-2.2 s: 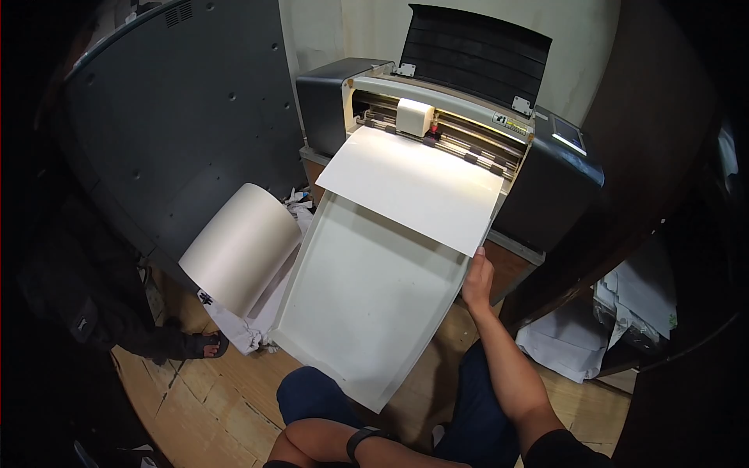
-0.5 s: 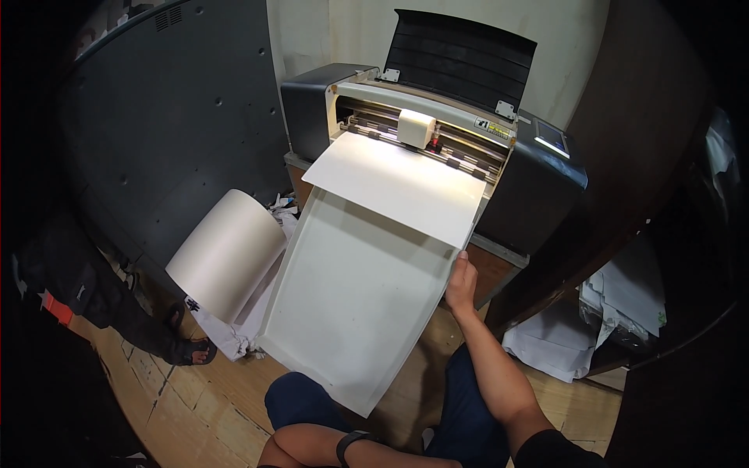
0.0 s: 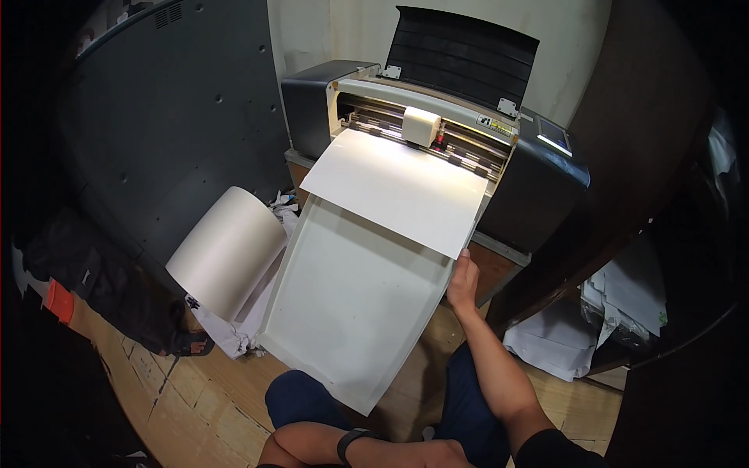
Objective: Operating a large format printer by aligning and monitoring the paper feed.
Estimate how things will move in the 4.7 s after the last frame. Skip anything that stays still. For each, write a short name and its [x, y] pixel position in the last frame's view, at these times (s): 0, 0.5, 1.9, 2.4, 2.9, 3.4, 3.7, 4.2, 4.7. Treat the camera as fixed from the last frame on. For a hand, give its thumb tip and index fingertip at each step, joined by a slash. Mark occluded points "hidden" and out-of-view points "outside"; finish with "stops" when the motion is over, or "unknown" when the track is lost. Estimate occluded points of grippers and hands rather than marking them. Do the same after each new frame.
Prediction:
left hand: outside [464, 346]/[484, 347] outside outside outside outside outside outside outside

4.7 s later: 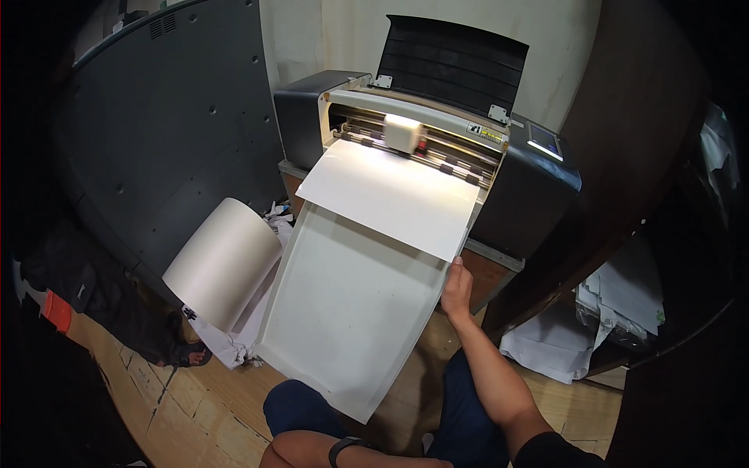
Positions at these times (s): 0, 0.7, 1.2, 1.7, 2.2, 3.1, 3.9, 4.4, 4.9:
left hand: outside outside outside outside outside [466, 384]/[473, 383] outside outside outside

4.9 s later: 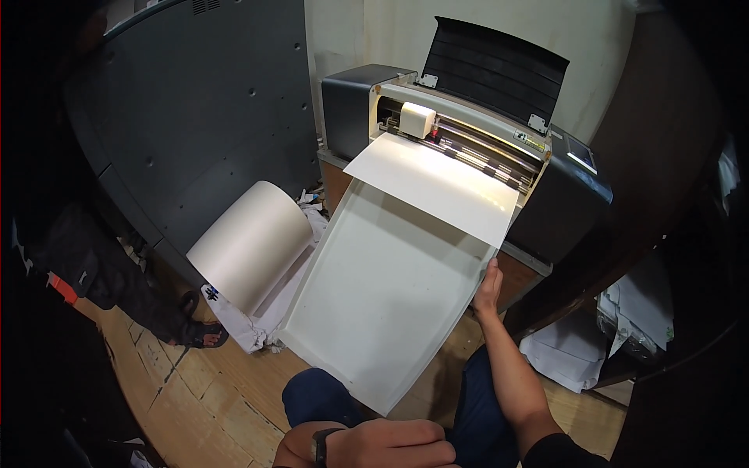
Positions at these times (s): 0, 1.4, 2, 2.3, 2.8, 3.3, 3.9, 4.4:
right hand: [496, 258]/[475, 265] [479, 266]/[494, 241] [480, 265]/[493, 248] [480, 264]/[490, 248] [480, 264]/[492, 247] [477, 263]/[510, 239] stops

